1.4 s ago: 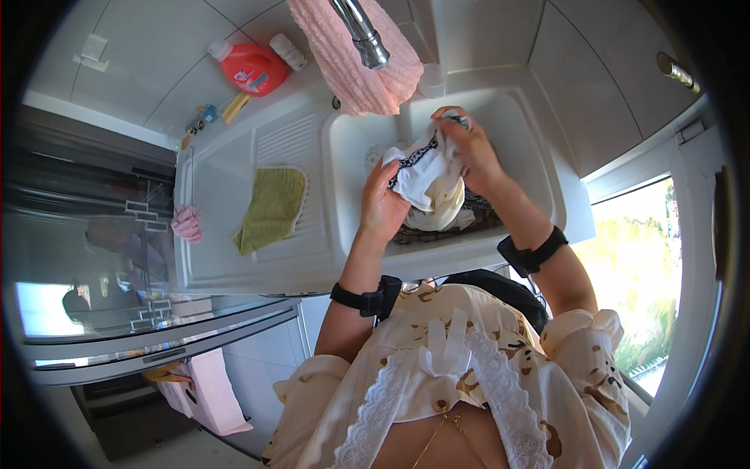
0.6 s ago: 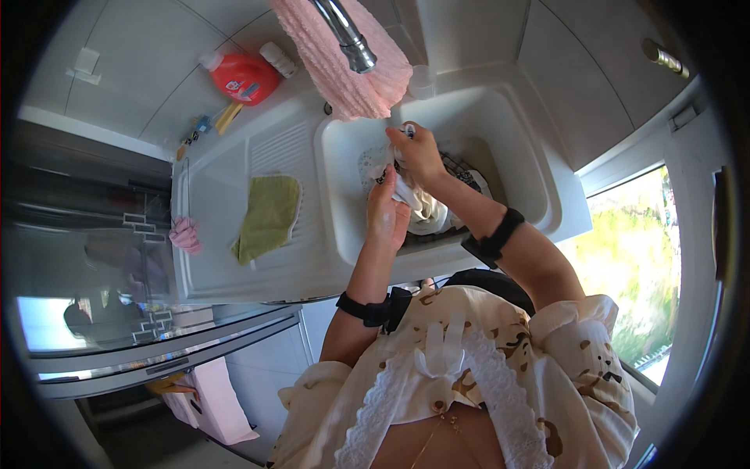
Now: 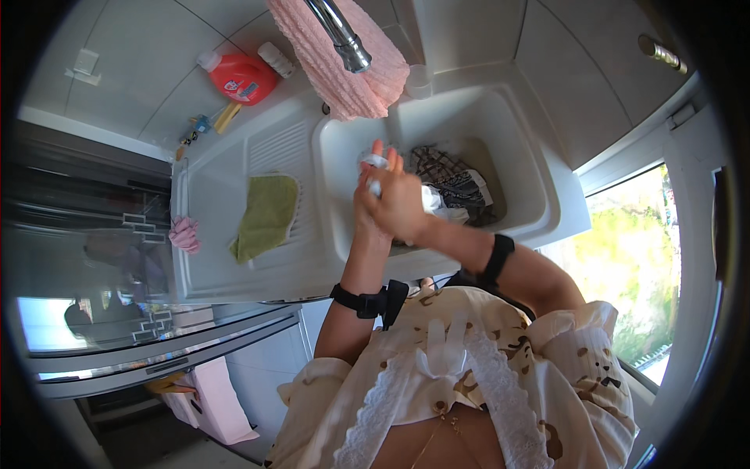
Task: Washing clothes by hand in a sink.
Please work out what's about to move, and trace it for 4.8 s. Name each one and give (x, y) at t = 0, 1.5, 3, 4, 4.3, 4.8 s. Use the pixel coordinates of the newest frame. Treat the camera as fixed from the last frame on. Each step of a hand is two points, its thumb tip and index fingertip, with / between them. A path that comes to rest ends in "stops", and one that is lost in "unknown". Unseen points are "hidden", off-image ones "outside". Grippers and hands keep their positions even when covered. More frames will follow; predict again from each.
white garment with black patterned trim: (424, 199) (413, 183) (402, 193) (357, 115) (354, 139) (378, 178)
left hand: (369, 160)/(382, 142) (386, 158)/(397, 147) (339, 167)/(361, 157) (245, 75)/(274, 66) (254, 85)/(301, 68) (296, 162)/(329, 141)
right hand: (370, 174)/(380, 166) (396, 114)/(391, 132) (439, 147)/(446, 157) (448, 91)/(441, 98) (416, 127)/(396, 114) (413, 173)/(399, 146)

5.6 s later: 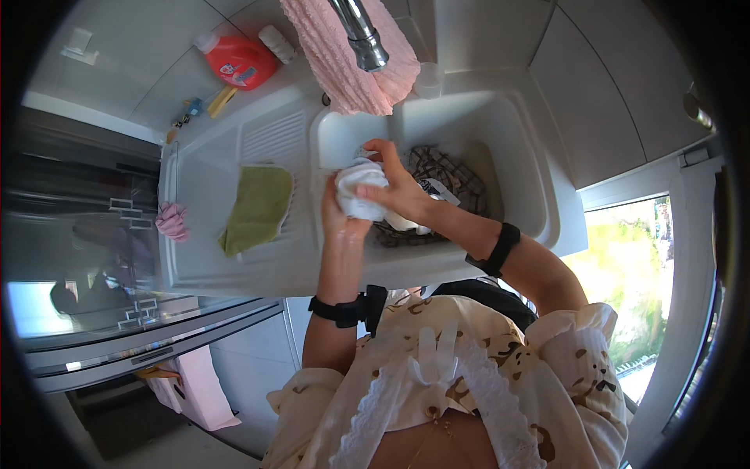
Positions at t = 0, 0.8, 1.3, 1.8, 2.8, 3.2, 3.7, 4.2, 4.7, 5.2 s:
white garment with black patterned trim: (363, 192) (386, 171) (394, 170) (398, 176) (363, 176) (362, 173) (380, 178) (354, 186) (365, 178) (372, 178)
left hand: (335, 164)/(350, 161) (377, 164)/(355, 168) (400, 170)/(385, 174) (384, 167)/(381, 168) (345, 153)/(368, 150) (352, 158)/(369, 159) (368, 170)/(362, 178) (344, 166)/(365, 165) (348, 166)/(369, 159) (351, 170)/(349, 172)
right hand: (359, 185)/(372, 147) (388, 171)/(391, 138) (410, 192)/(405, 163) (392, 175)/(398, 161) (359, 199)/(357, 172) (348, 177)/(346, 161) (391, 193)/(378, 164) (358, 199)/(354, 174) (340, 205)/(337, 180) (383, 184)/(376, 147)

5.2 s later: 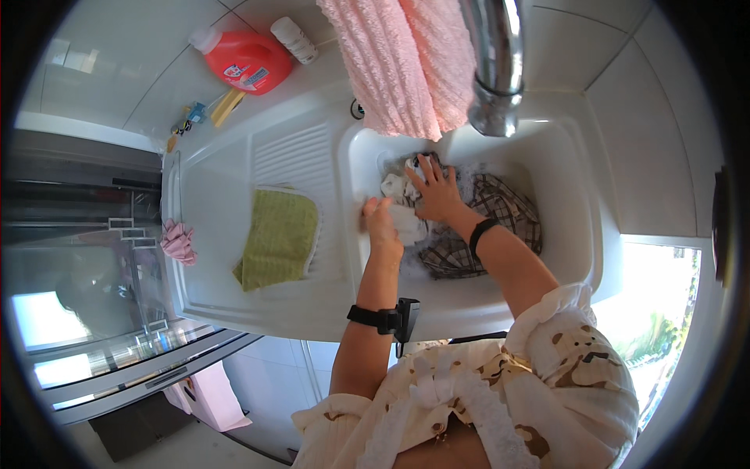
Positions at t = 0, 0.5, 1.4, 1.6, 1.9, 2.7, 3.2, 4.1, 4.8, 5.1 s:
white garment with black patterned trim: (404, 202) (412, 205) (404, 213) (408, 199) (405, 201) (421, 226) (415, 213) (407, 226) (423, 206) (421, 198)
left hand: (384, 196)/(379, 195) (393, 196)/(406, 203) (376, 194)/(385, 191) (384, 196)/(378, 197) (395, 202)/(393, 202) (383, 192)/(418, 183) (391, 201)/(397, 198) (372, 197)/(400, 183) (379, 187)/(394, 180) (342, 188)/(351, 193)
right hand: (414, 207)/(408, 166) (411, 200)/(414, 177) (389, 184)/(402, 164) (402, 193)/(411, 157) (417, 222)/(406, 179) (396, 253)/(395, 221) (409, 190)/(413, 161) (400, 255)/(396, 220) (402, 185)/(413, 158) (456, 173)/(464, 151)

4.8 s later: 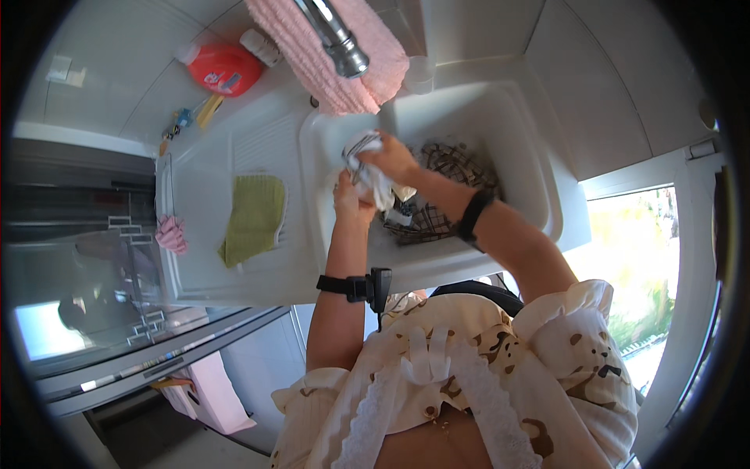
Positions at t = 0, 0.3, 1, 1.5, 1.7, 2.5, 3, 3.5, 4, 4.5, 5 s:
brown plaid garment: (448, 190) (448, 190) (442, 201) (449, 193) (442, 203) (439, 206) (455, 191) (428, 195) (450, 196) (440, 202) (450, 166)
left hand: (338, 165)/(353, 159) (303, 167)/(316, 174) (418, 190)/(406, 164) (424, 194)/(425, 185) (408, 189)/(404, 189) (376, 160)/(391, 169) (387, 169)/(400, 162) (377, 150)/(391, 149) (373, 154)/(390, 161) (412, 163)/(406, 172) (393, 176)/(396, 175)
right hand: (354, 159)/(367, 137) (411, 148)/(420, 129) (453, 179)/(451, 170) (480, 167)/(475, 152) (471, 185)/(470, 170) (410, 173)/(404, 167) (392, 172)/(397, 172) (419, 151)/(417, 150) (382, 179)/(388, 173) (430, 176)/(428, 164) (497, 99)/(487, 89)

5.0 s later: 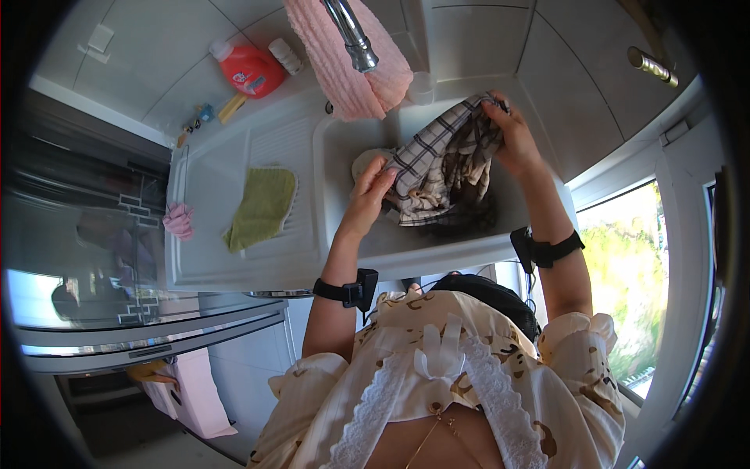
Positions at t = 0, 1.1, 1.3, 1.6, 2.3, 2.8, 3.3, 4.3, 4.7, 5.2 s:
brown plaid garment: (445, 162) (451, 195) (439, 194) (445, 197) (424, 197) (420, 197) (429, 201) (429, 207) (413, 201) (414, 188)
left hand: (395, 169)/(398, 169) (400, 168)/(416, 167) (380, 168)/(401, 164) (397, 165)/(412, 167) (394, 161)/(399, 167) (388, 157)/(397, 163) (378, 167)/(391, 175) (414, 157)/(430, 158) (393, 155)/(413, 156) (384, 148)/(408, 143)
right hand: (484, 102)/(477, 94) (404, 160)/(409, 163) (390, 159)/(397, 161) (396, 159)/(400, 160) (436, 178)/(436, 167) (424, 161)/(422, 159) (384, 175)/(391, 175) (419, 136)/(425, 143) (413, 138)/(414, 150) (436, 133)/(421, 146)

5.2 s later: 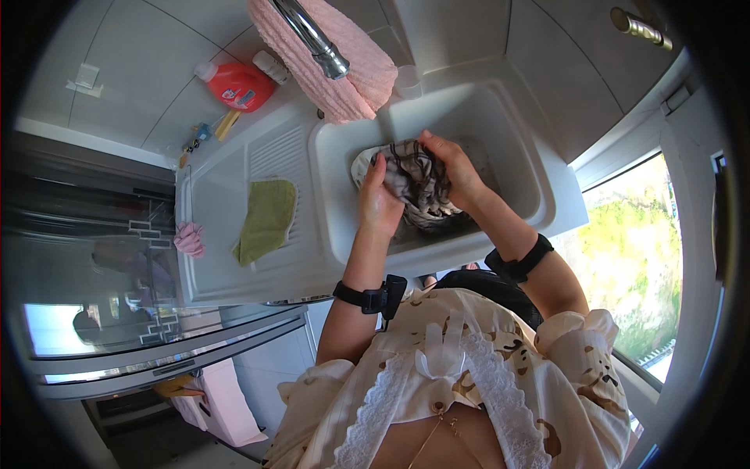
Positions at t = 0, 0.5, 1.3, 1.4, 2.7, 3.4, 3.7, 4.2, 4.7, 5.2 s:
brown plaid garment: (417, 182) (430, 185) (450, 191) stops
pink ribbed towel: (328, 63) (328, 63) (328, 63) (328, 63) (328, 63) (316, 48) (277, 106) (303, 107) (269, 141) (186, 68)
left hand: (376, 150)/(401, 141) (403, 168)/(408, 161) (354, 218)/(342, 198) (348, 216)/(336, 196) (342, 331)/(318, 313) (318, 322)/(308, 309) (256, 179)/(251, 160) (282, 84)/(300, 86) (213, 151)/(225, 111) (266, 110)/(191, 117)
right hand: (426, 128)/(414, 143) (430, 137)/(429, 127) (478, 176)/(475, 154) (477, 169)/(473, 145) (370, 212)/(359, 183) (328, 74)/(348, 61) (297, 100)/(296, 103) (318, 93)/(302, 98) (277, 118)/(263, 115) outside/(180, 19)

